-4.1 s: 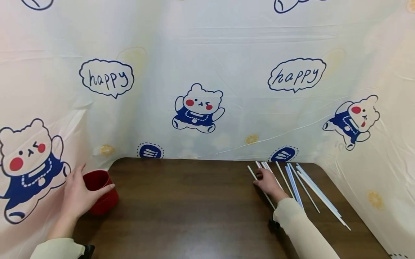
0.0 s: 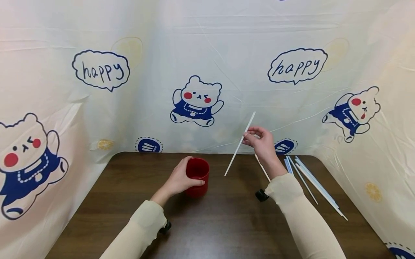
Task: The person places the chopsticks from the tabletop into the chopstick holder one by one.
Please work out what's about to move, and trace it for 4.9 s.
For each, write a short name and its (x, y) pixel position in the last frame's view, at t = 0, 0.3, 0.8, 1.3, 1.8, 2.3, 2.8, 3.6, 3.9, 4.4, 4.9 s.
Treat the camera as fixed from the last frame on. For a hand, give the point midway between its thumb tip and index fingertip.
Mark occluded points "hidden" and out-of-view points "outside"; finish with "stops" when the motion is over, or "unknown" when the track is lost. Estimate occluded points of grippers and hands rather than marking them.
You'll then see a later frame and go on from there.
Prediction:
red chopstick holder: (197, 177) (203, 177) (211, 178) (215, 179) stops
pale green chopstick: (240, 144) (237, 141) (235, 139) (232, 142) (229, 147) (226, 154) (228, 156) (225, 158) (223, 159) (220, 160) (217, 160)
left hand: (193, 170) (199, 171) (207, 172) (211, 172) stops
right hand: (239, 132) (237, 128) (233, 128) (231, 131) (228, 136) (223, 145) (223, 148) (220, 152) (218, 154) (215, 155) (211, 156)

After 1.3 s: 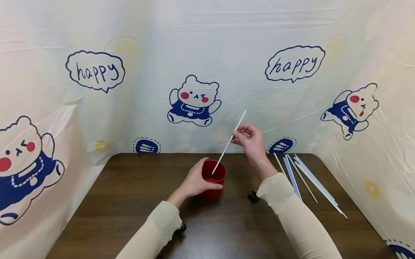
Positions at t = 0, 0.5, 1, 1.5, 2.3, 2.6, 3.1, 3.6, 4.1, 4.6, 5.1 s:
pale green chopstick: (230, 142) (227, 147) (224, 153) (226, 156) (223, 158) (221, 159) (218, 160) stops
right hand: (228, 130) (225, 136) (221, 144) (221, 148) (218, 152) (216, 153) (213, 155) (209, 156) (211, 155) (222, 149) (236, 153)

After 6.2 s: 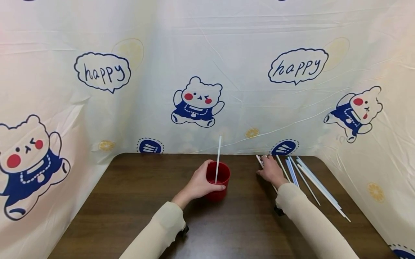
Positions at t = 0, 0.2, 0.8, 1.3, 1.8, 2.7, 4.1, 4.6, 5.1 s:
pale pink chopstick: (271, 180) (271, 180) (270, 180) (267, 180) (265, 180) (261, 180) (257, 178) (253, 172) (252, 163)
right hand: (254, 166) (255, 166) (256, 169) (256, 171) (256, 170) (255, 172) (253, 170) (250, 163) (249, 155)

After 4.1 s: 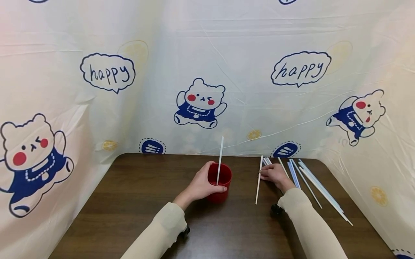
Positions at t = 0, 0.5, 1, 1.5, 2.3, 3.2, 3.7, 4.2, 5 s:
pale pink chopstick: (259, 180) (255, 174) (255, 165) (250, 158) (239, 150) (233, 151) (229, 153) (224, 156) (220, 158)
right hand: (254, 172) (252, 164) (251, 156) (247, 148) (236, 140) (230, 141) (226, 144) (219, 148) (214, 153)

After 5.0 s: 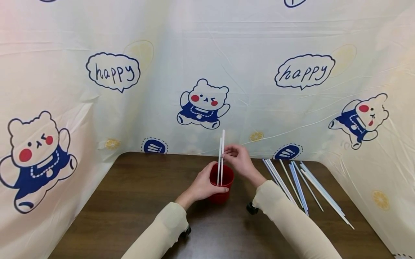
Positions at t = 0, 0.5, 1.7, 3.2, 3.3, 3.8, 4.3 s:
right hand: (216, 154) (216, 156) (219, 162) (241, 157) (244, 158) (255, 162) (265, 167)

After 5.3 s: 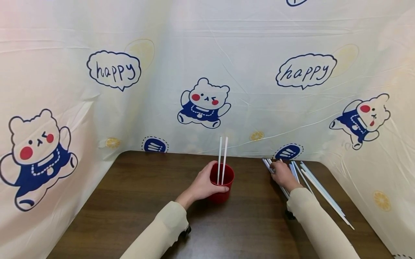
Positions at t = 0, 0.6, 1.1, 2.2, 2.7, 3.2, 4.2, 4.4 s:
blue chopstick: (278, 183) (273, 182) (272, 182) (272, 182) (268, 181) (264, 182) (257, 189) (256, 188)
right hand: (266, 172) (261, 173) (261, 173) (261, 172) (258, 173) (254, 172) (250, 178) (249, 179)

